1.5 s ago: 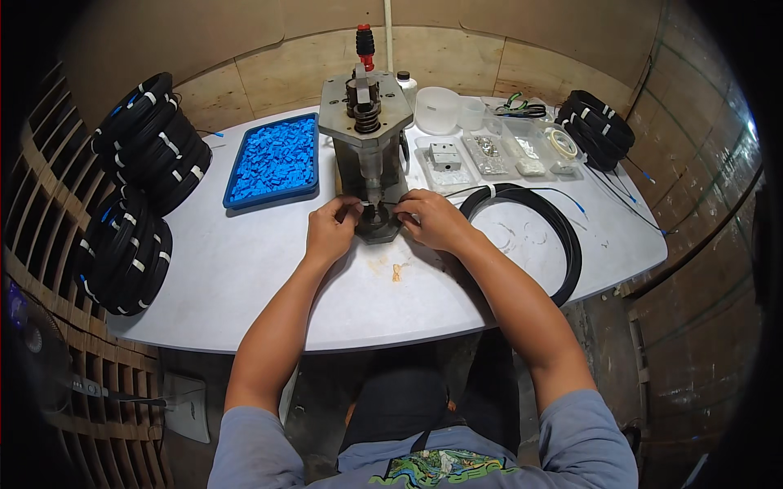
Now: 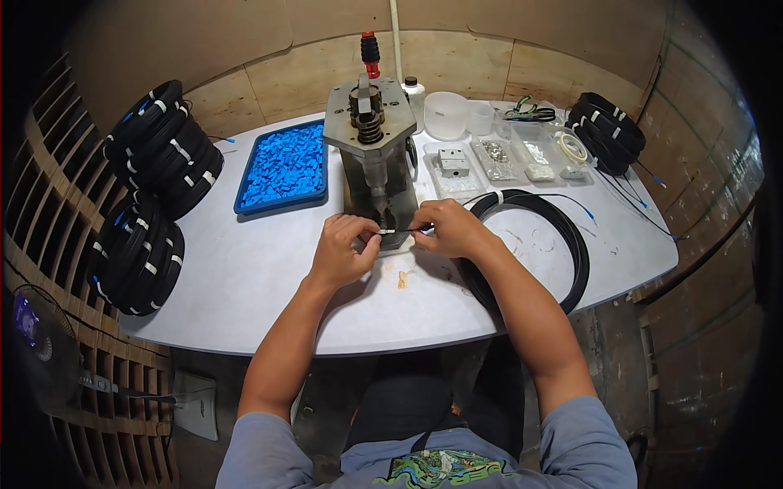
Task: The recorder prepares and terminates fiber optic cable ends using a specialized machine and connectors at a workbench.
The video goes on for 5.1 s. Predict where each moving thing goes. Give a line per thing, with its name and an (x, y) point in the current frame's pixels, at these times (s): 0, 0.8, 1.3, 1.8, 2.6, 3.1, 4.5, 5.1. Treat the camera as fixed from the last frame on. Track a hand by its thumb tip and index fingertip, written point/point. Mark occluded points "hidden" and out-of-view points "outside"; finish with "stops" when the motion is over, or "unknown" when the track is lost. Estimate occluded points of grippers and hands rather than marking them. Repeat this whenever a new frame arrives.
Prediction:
left hand: (375, 238)/(373, 233) (384, 235)/(383, 230) (428, 221)/(427, 211) (469, 171)/(464, 165) (463, 178)/(459, 179) stops
right hand: (417, 236)/(417, 228) (418, 232)/(418, 226) (452, 158)/(449, 158) (470, 145)/(464, 145) (465, 156)/(462, 160) (463, 156)/(456, 160) (462, 158)/(455, 162) (454, 164)/(456, 170)

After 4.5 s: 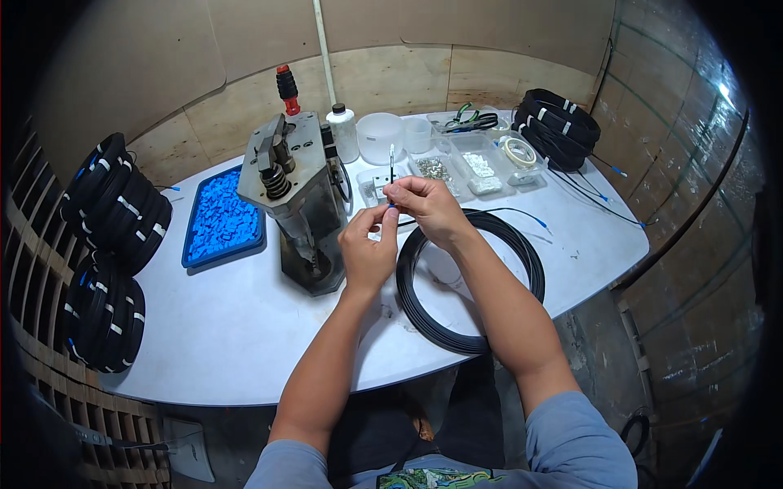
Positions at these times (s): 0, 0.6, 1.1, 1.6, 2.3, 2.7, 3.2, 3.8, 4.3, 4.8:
right hand: (390, 189)/(384, 192) (380, 196)/(384, 202) (381, 196)/(388, 205) (382, 196)/(390, 206) (383, 194)/(383, 201) (383, 196)/(390, 204) (387, 198)/(398, 206) (383, 198)/(390, 201) stops

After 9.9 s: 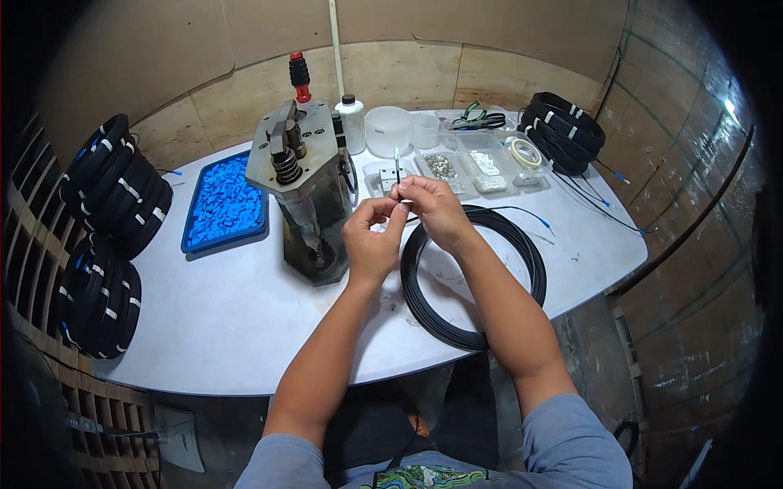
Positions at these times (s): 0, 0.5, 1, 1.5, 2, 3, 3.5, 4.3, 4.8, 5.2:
coiled black fiber optic cable: (472, 278) (473, 277) (473, 277) (474, 277) (473, 277) (473, 280) (466, 279) (455, 278) stops
left hand: (401, 208)/(396, 204) (404, 209)/(398, 205) (401, 209)/(397, 207) (401, 207)/(398, 206) (397, 204)/(395, 205) (412, 201)/(404, 188) (215, 159)/(212, 152) (240, 218)/(242, 212) (237, 214)/(239, 205) (237, 203)/(235, 204)
right hand: (400, 187)/(393, 197) (402, 185)/(395, 197) (402, 190)/(399, 197) (400, 191)/(397, 197) (396, 192)/(392, 196) (415, 174)/(410, 181) (410, 176)/(410, 187) (421, 182)/(417, 190) stops

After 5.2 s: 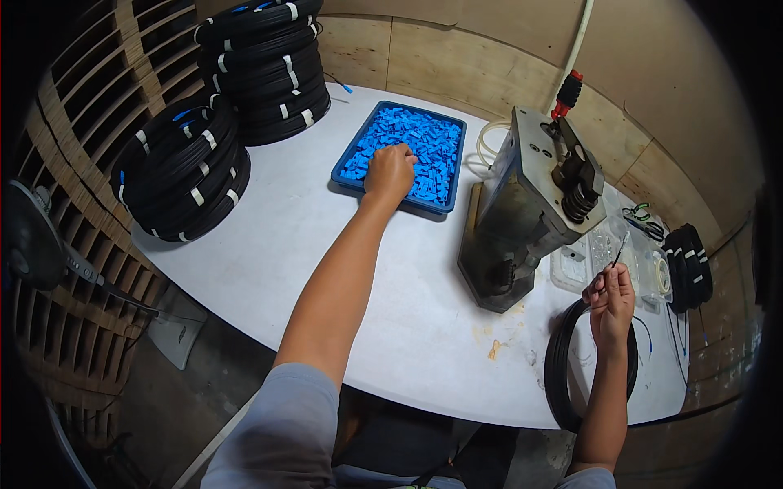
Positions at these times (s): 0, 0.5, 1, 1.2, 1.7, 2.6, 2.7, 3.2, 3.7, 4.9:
coiled black fiber optic cable: (591, 362) (595, 366) (600, 368) stops
small blue connector housing: hidden (449, 111) (651, 150) (672, 200) (638, 223) (627, 234) stops
left hand: (410, 160)/(406, 159) (446, 115)/(440, 108) (648, 157)/(638, 150) (670, 209)/(668, 190) (635, 221)/(635, 214) (628, 233)/(627, 234) (626, 229)/(624, 233) (622, 228)/(622, 220) (626, 235)/(623, 222) (626, 237)/(629, 221)
right hand: (615, 269)/(607, 273) (609, 264)/(603, 268) (611, 260)/(604, 263) (608, 258)/(600, 261) (619, 261)/(611, 266) (618, 258)/(608, 257) (620, 257)/(610, 256) (617, 256)/(606, 257) (617, 257)/(607, 259) (617, 259)/(609, 264)

